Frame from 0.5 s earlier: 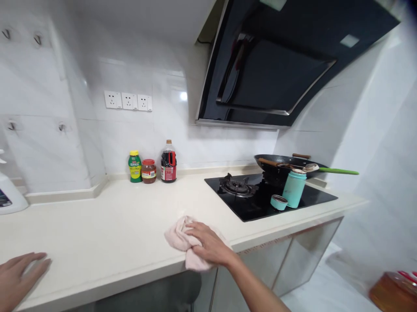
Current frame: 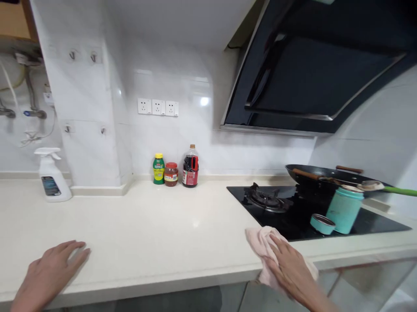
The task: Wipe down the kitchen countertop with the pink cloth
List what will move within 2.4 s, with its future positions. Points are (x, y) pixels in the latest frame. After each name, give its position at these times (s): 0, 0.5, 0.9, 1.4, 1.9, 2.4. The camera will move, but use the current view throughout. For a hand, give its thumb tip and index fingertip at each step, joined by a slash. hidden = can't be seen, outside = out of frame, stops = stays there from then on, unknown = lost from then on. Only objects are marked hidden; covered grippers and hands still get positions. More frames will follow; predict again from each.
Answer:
pink cloth: (274, 255) (216, 223) (168, 262) (247, 250) (196, 219) (164, 201)
right hand: (267, 258)/(263, 242) (206, 216)/(209, 209) (152, 269)/(148, 248) (236, 243)/(236, 230) unknown

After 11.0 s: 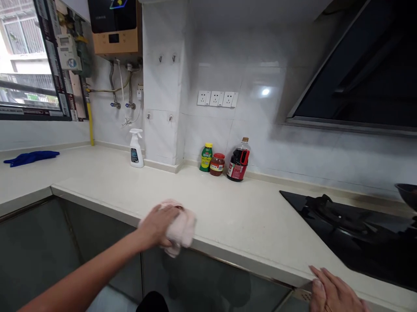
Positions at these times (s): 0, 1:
pink cloth: (177, 227) (214, 239)
left hand: (171, 245)/(182, 215) (213, 253)/(224, 230)

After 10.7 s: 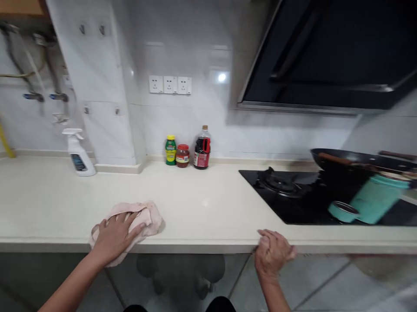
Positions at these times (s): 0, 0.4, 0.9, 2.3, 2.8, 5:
pink cloth: (129, 227) (199, 229) (194, 232) (221, 245) (278, 245) (169, 194)
left hand: (140, 226)/(139, 214) (211, 240)/(205, 219) (145, 222)/(145, 215) (137, 218)/(136, 211) (139, 218)/(137, 212) unknown
right hand: (265, 239)/(259, 234) (234, 231)/(230, 223) (191, 253)/(190, 227) (226, 245)/(225, 241) (285, 238)/(274, 229) (166, 196)/(166, 189)

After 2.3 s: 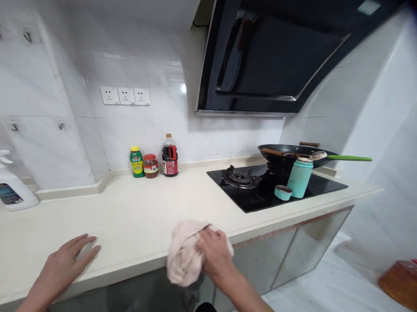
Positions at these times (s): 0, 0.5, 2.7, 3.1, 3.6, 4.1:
pink cloth: (192, 251) (241, 236) (137, 210) (220, 206) (113, 232) (225, 212)
right hand: (196, 250)/(196, 246) (245, 228)/(237, 221) (133, 214)/(133, 206) (209, 206)/(216, 205) (99, 241)/(99, 228) (217, 211)/(224, 206)

